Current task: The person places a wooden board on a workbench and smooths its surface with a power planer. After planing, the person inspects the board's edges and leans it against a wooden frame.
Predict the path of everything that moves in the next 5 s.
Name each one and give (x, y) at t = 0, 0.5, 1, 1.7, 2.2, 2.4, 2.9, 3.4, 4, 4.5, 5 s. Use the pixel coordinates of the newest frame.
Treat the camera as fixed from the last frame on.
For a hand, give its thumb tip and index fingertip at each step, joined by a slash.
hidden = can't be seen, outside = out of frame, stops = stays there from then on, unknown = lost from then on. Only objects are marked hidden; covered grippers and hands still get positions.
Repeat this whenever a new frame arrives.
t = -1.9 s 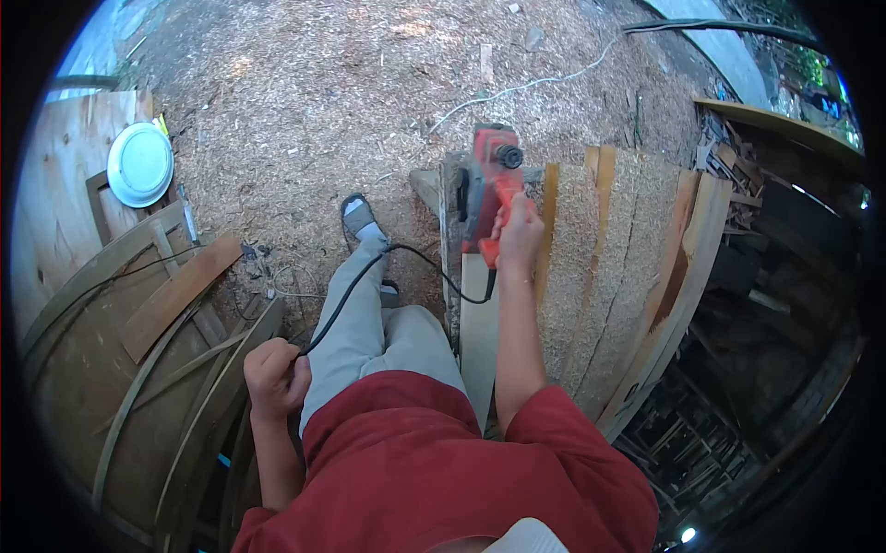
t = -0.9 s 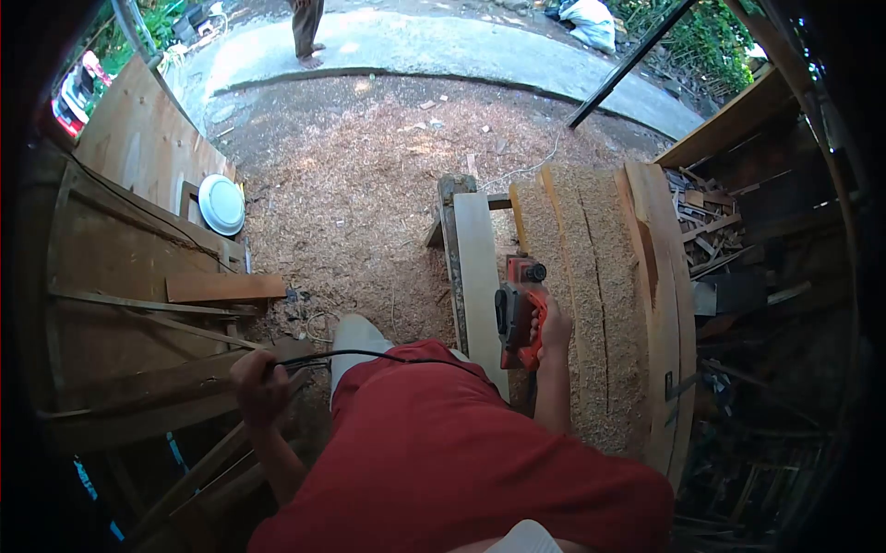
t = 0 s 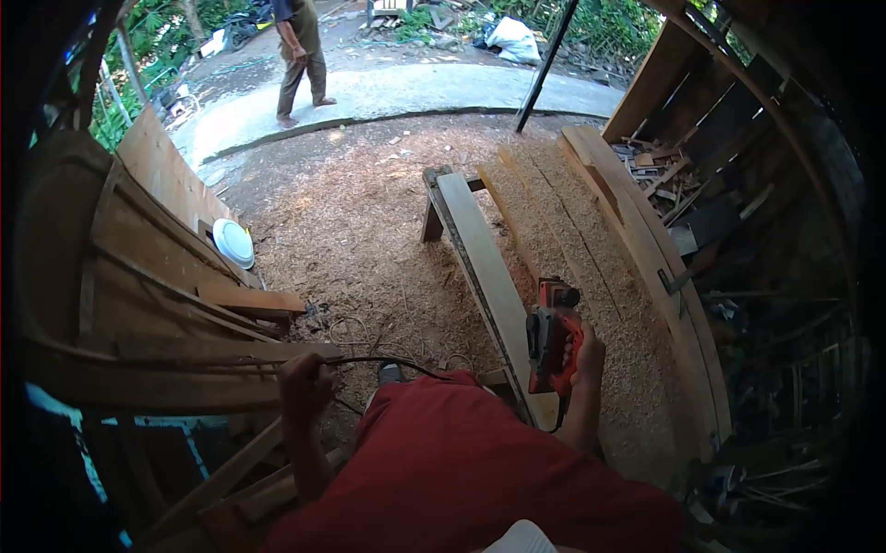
red electric planer: (552, 336) (610, 443) (632, 508) outside outside outside outside outside outside outside outside
black power cord: (395, 361) (498, 544) outside outside outside outside hidden outside outside outside outside
left hand: (322, 367)/(322, 366) outside outside outside outside unknown
right hand: (586, 321)/(572, 336) (632, 419)/(622, 433) (655, 492)/(645, 502) outside outside outside outside outside outside outside outside

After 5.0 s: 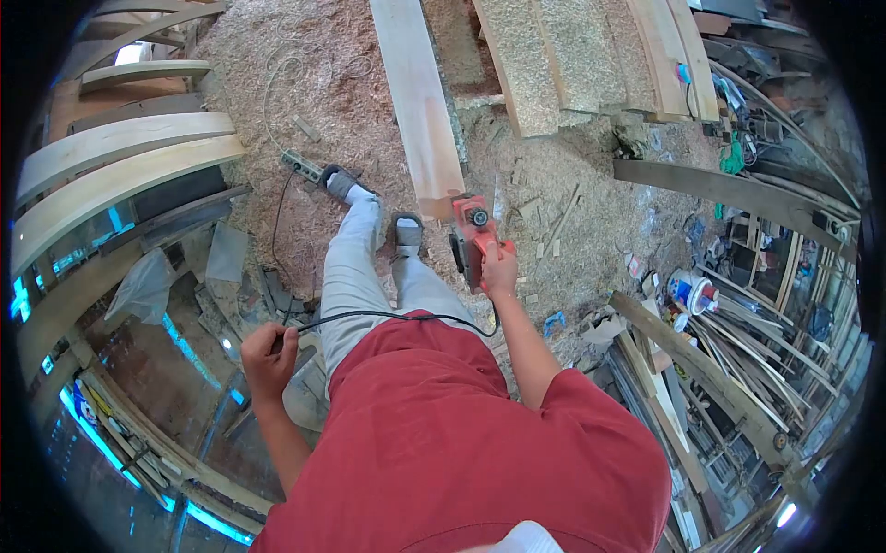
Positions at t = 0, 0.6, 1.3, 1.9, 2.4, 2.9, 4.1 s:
red electric planer: (473, 242) (469, 214) (452, 153) (441, 115) (429, 82) (424, 52) outside
black power cord: (406, 317) (385, 267) (344, 177) (303, 104) (292, 52) outside outside
left hand: (291, 327)/(282, 339) (274, 276)/(262, 287) (236, 200)/(220, 212) (201, 133)/(188, 137) (195, 77)/(181, 81) (213, 12)/(200, 15) outside
right hand: (490, 242)/(485, 261) (485, 219)/(479, 235) (473, 154)/(465, 176) (460, 114)/(454, 134) (448, 75)/(445, 96) (442, 46)/(437, 68) outside

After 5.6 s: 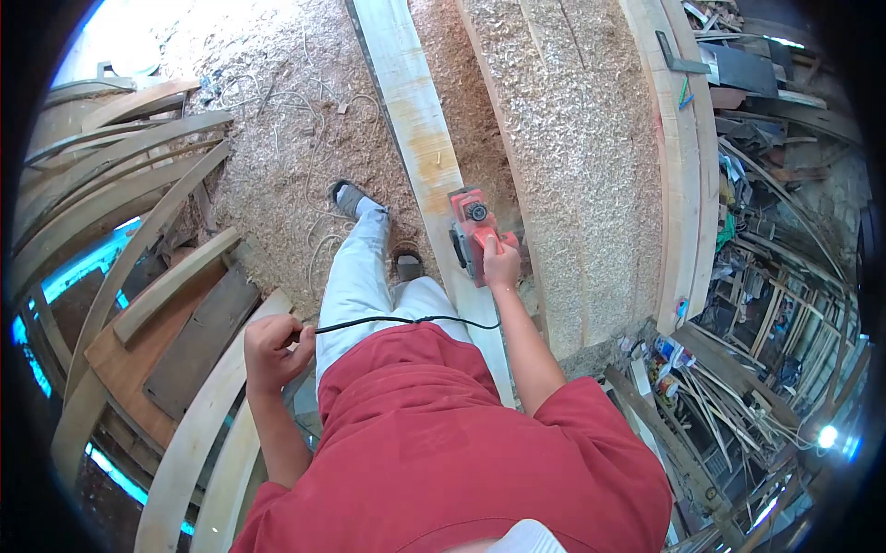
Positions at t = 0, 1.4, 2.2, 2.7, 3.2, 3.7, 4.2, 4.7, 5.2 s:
red electric planer: (473, 235) (439, 114) (410, 26) outside outside outside outside outside outside
black power cord: (413, 321) (330, 131) outside outside outside outside hidden hidden hidden
left hand: (311, 329)/(296, 338) (214, 143)/(197, 155) (210, 2)/(195, 10) outside outside unknown
right hand: (490, 236)/(490, 247) (457, 109)/(459, 130) (425, 17)/(430, 38) outside/(416, 2) outside outside outside outside outside

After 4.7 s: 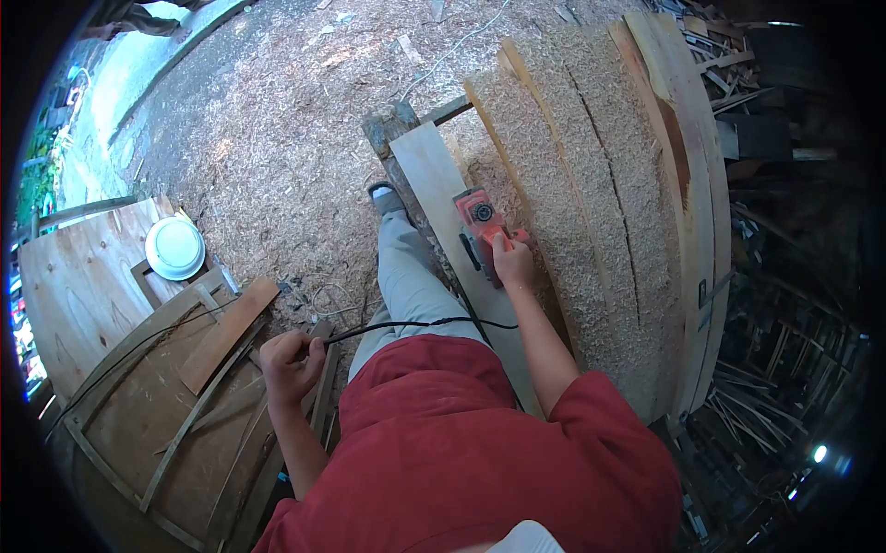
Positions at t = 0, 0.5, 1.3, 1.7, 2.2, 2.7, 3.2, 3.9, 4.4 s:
red electric planer: (482, 235) (458, 181) (424, 101) (479, 227) (493, 423) (533, 495) (581, 510) (595, 528) (591, 521)
black power cord: (424, 324) (384, 243) (303, 197) (305, 390) (384, 537) (485, 550) outside outside (565, 552)
left hand: (317, 337)/(306, 351) (276, 264)/(266, 278) (205, 265)/(199, 281) (216, 410)/(215, 422) (307, 538)/(305, 540) outside outside outside outside
right hand: (497, 234)/(500, 246) (472, 179)/(477, 193) (441, 82)/(435, 104) (517, 211)/(498, 218) (532, 424)/(515, 419) (556, 495)/(546, 491) (597, 510)/(588, 509) (607, 527)/(601, 527) (600, 519)/(595, 520)

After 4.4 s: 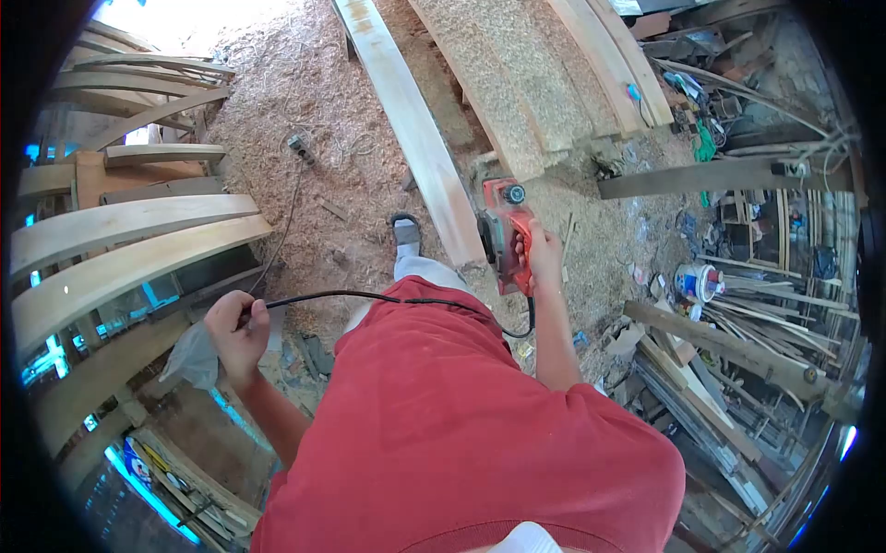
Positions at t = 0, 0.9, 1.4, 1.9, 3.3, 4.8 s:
red electric planer: (507, 236) (526, 334) (505, 312) (490, 301) (475, 267) (438, 179)
black power cord: (401, 300) (475, 409) (467, 373) (448, 360) (430, 311) (361, 188)
left hand: (258, 302)/(249, 311) (379, 429)/(373, 437) (374, 406)/(370, 415) (370, 396)/(365, 404) (357, 339)/(352, 348) (284, 205)/(274, 213)
right hand: (533, 220)/(520, 236) (540, 318)/(533, 334) (519, 299)/(514, 320) (502, 291)/(498, 309) (489, 266)/(486, 283) (451, 176)/(450, 193)

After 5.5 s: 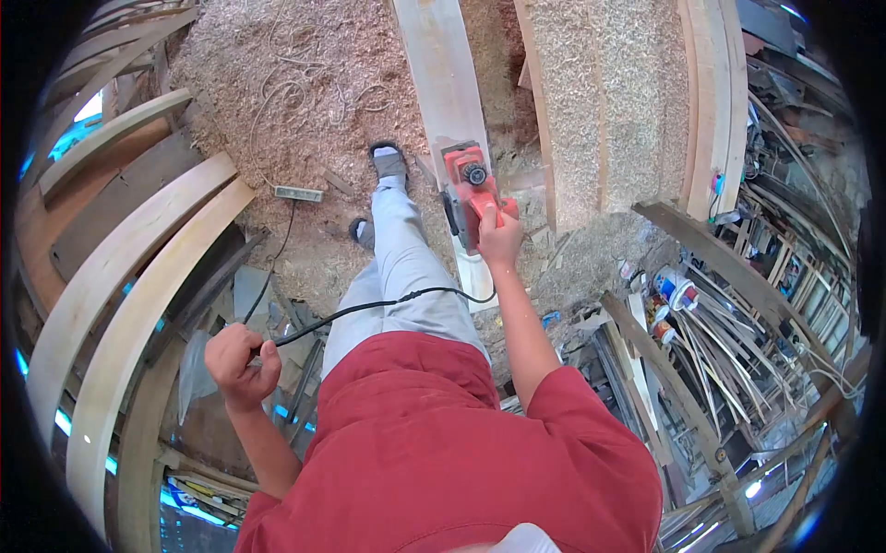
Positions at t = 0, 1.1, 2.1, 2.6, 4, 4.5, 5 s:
red electric planer: (469, 198) (449, 67) outside outside hidden hidden hidden
black power cord: (395, 301) (337, 92) outside hidden hidden hidden hidden
left hand: (269, 338)/(257, 352) (155, 150)/(136, 180) unknown
right hand: (488, 205)/(483, 220) (469, 68)/(467, 88) outside outside unknown

